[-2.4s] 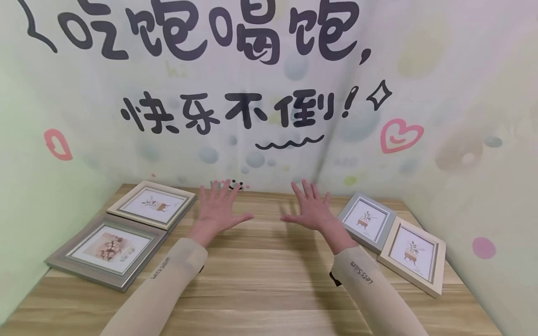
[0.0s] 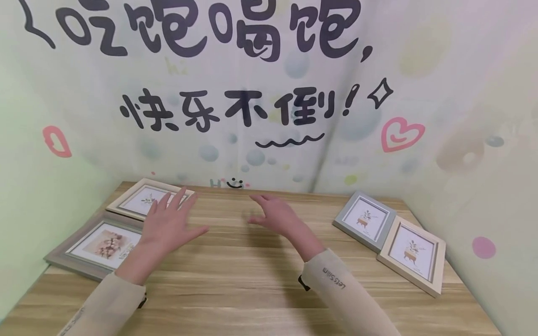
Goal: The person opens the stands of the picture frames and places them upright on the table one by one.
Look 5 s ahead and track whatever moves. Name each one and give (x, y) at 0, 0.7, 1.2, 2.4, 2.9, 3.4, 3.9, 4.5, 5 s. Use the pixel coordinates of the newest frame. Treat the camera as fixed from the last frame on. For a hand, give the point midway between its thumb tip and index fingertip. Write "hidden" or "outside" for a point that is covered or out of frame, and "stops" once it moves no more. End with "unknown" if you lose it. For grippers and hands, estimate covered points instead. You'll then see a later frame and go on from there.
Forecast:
left hand: (201, 211) (177, 228) (155, 242) (131, 259) (118, 265) (98, 285) (88, 295) unknown
right hand: (248, 208) (224, 218) (209, 223) (169, 244) (163, 242) (163, 247) (160, 251) (151, 250) (149, 247)

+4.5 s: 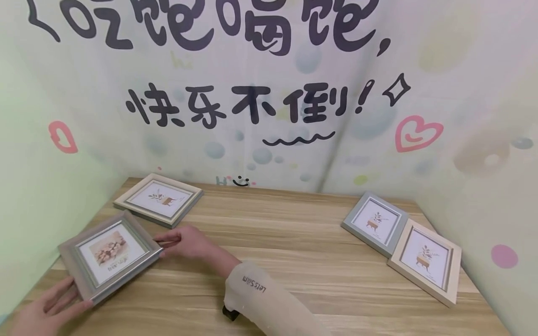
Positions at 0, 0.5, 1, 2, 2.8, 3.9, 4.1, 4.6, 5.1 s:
silver-gray picture frame with pink flower photo: (110, 253) (110, 248) (122, 218) (187, 179) (250, 192) (264, 208) stops
right hand: (156, 248) (153, 246) (169, 223) (224, 197) (274, 208) (288, 219) (290, 215) (282, 185) (253, 193)

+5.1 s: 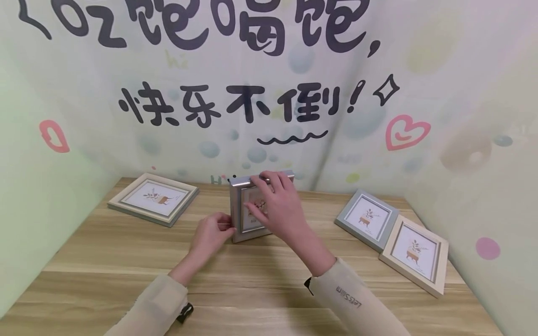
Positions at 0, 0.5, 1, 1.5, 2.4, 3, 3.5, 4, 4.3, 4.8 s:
silver-gray picture frame with pink flower photo: (261, 207) (268, 211) (274, 216) (281, 219) (284, 220) (283, 220) stops
left hand: (233, 226) (244, 237) (253, 248) (261, 234) (271, 229) (262, 222) (260, 219) (262, 224) (260, 227) (251, 237)
right hand: (249, 191) (254, 201) (264, 207) (278, 213) (285, 214) stops

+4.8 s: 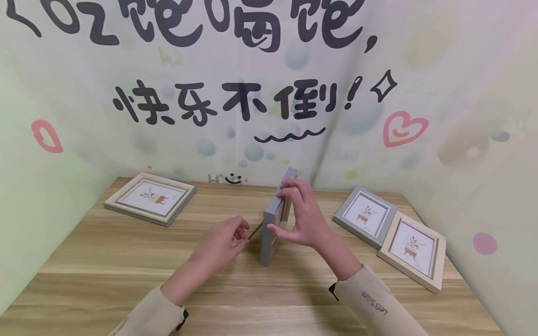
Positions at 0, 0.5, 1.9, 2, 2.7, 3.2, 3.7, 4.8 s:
silver-gray picture frame with pink flower photo: (277, 216) (271, 213) (273, 204) (273, 204) (274, 205) (273, 204) (276, 204) (283, 182)
left hand: (248, 236) (249, 249) (249, 228) (248, 228) (248, 224) (249, 224) (247, 222) (255, 189)
right hand: (272, 208) (262, 202) (263, 191) (265, 189) (280, 184) (299, 198) (291, 208) (301, 189)

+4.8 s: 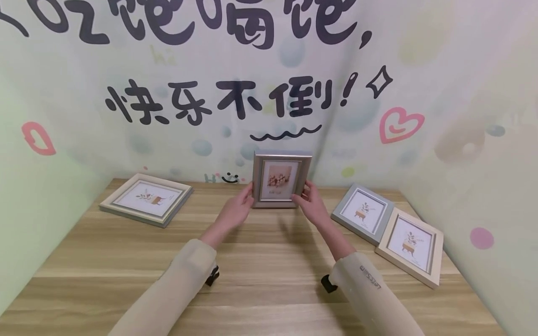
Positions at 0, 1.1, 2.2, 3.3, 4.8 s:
left hand: (252, 188) (254, 188) (251, 189) (226, 190) (181, 209)
right hand: (297, 187) (298, 191) (301, 190) (280, 180) (226, 207)

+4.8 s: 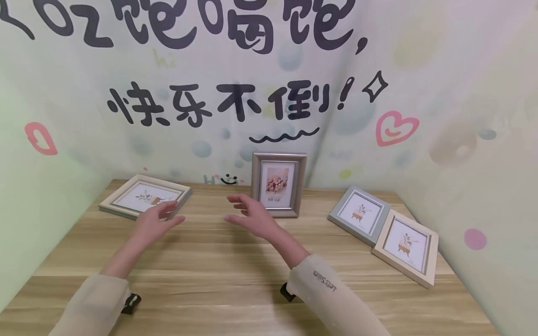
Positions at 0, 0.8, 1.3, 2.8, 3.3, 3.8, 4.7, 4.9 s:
cream picture frame with plant print: (146, 198) (146, 198) (146, 198) (143, 198) (136, 199) (137, 200) (144, 188) (148, 181)
left hand: (181, 209) (166, 215) (156, 213) (153, 225) (126, 229) (114, 226) (119, 219) (120, 213)
right hand: (225, 207) (202, 205) (195, 197) (182, 198) (177, 198) (173, 203) (176, 201) (181, 199)

